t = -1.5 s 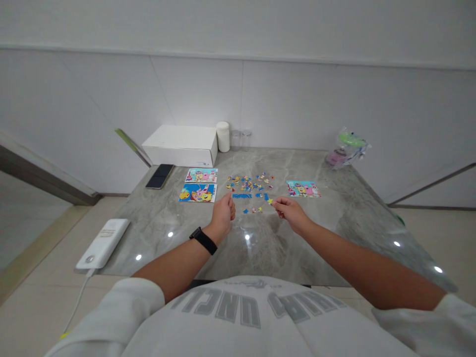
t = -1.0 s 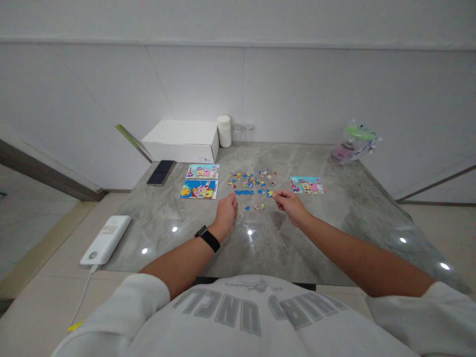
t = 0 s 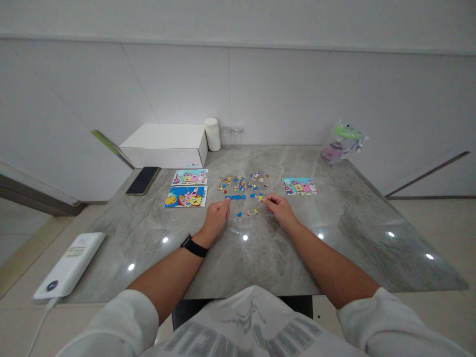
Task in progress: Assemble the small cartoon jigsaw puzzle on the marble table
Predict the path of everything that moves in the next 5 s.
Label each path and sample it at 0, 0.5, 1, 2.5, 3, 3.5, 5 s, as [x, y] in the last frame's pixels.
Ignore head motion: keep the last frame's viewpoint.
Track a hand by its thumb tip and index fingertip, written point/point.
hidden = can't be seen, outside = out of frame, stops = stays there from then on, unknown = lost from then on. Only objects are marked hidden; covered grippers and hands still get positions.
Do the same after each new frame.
yellow jigsaw piece: [260, 198] [260, 199] [259, 200] [257, 213] stops
left hand: [228, 199]/[225, 219] [235, 203]/[229, 222] [238, 207]/[234, 225] [254, 233]/[257, 217] [252, 234]/[256, 218] [252, 234]/[257, 218] [246, 225]/[252, 220]
right hand: [261, 200]/[263, 204] [261, 200]/[263, 204] [261, 202]/[264, 206] [261, 216]/[258, 214] stops

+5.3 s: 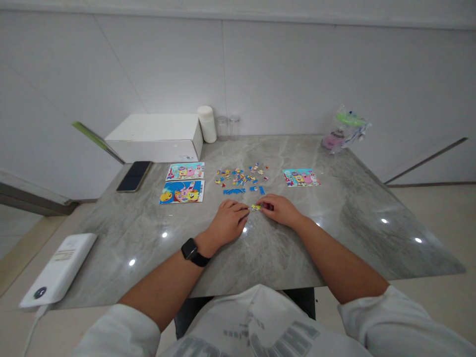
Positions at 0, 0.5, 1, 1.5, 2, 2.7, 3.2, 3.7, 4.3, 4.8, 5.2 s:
left hand: [246, 219]/[253, 213] [247, 218]/[252, 213] [239, 207]/[243, 205] [239, 208]/[244, 202] [241, 208]/[245, 203] [239, 206]/[243, 203] [171, 178]/[184, 202] [207, 184]/[204, 209] [208, 189]/[201, 208] [210, 189]/[202, 208] [203, 189]/[196, 206]
right hand: [261, 210]/[256, 207] [261, 210]/[256, 207] [261, 210]/[256, 207] [262, 209]/[256, 207] [262, 209]/[257, 207] [263, 209]/[257, 207] [266, 198]/[263, 202] [266, 197]/[269, 205] stops

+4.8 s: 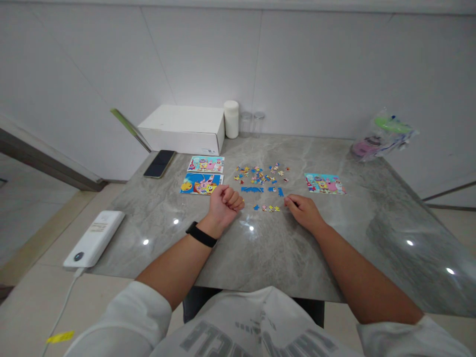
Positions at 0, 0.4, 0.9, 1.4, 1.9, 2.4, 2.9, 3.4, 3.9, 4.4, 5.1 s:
left hand: [231, 184]/[221, 202] [224, 183]/[216, 199] [219, 181]/[212, 198] [215, 176]/[210, 194] [219, 175]/[214, 190] [220, 176]/[215, 190] [224, 177]/[219, 190] [225, 177]/[221, 190] stops
right hand: [285, 200]/[287, 209] [285, 200]/[287, 209] [296, 193]/[296, 199] [290, 169]/[286, 166] [283, 175]/[284, 174] [285, 178]/[284, 178] [288, 169]/[290, 173] [291, 178]/[289, 177] [294, 177]/[291, 177] [263, 179]/[264, 177] [268, 177]/[266, 177]

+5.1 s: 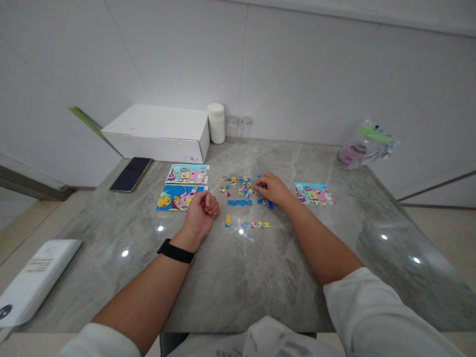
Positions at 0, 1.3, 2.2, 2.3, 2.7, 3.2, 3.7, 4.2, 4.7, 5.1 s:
yellow patterned jigsaw piece: hidden hidden [255, 189] [255, 189] [255, 190] [256, 190] [267, 182] [277, 216] [275, 223] [274, 224]
left hand: [210, 191]/[206, 206] [210, 190]/[206, 206] [209, 191]/[205, 206] [209, 191]/[206, 206] [209, 190]/[206, 205] [210, 190]/[208, 206] [217, 194]/[215, 211] [258, 241]/[247, 253] [262, 262]/[252, 269] [262, 262]/[253, 269]
right hand: [256, 187]/[255, 187] [250, 193]/[244, 192] [257, 189]/[253, 186] [258, 190]/[253, 186] [259, 191]/[254, 187] [258, 190]/[257, 190] [267, 185]/[269, 181] [277, 217]/[277, 212] [277, 221]/[274, 221] [275, 226]/[273, 222]

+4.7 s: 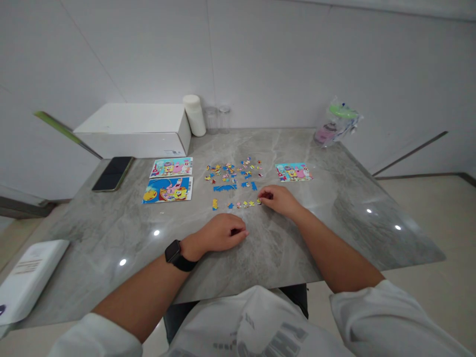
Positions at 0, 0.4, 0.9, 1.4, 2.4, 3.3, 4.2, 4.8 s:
right hand: [261, 200]/[258, 200] [259, 204]/[257, 201] [257, 195]/[248, 191] [254, 201]/[250, 199] [252, 206]/[250, 204] [253, 204]/[248, 202] [256, 207]/[250, 202] [256, 208]/[250, 204]

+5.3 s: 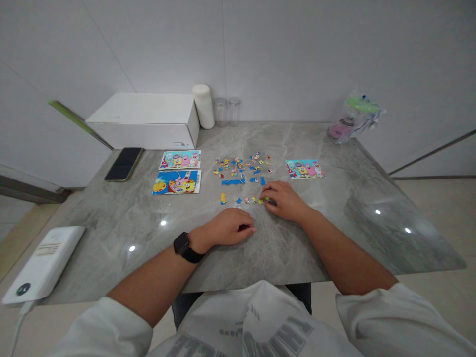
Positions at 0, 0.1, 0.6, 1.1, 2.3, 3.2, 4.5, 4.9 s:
yellow jigsaw piece: [260, 201] [261, 203] [261, 207] [261, 208] [252, 204] [250, 202] [249, 202] [264, 186]
left hand: [256, 231]/[250, 235] [255, 232]/[250, 236] [255, 232]/[249, 235] [255, 232]/[250, 235] [250, 207]/[249, 212] [251, 204]/[247, 211] [251, 206]/[246, 214] [252, 209]/[250, 212]
right hand: [266, 204]/[259, 201] [265, 205]/[260, 202] [264, 210]/[261, 205] [265, 209]/[264, 209] [251, 207]/[254, 204] [251, 204]/[254, 208] [250, 199]/[254, 206] [266, 185]/[267, 191]

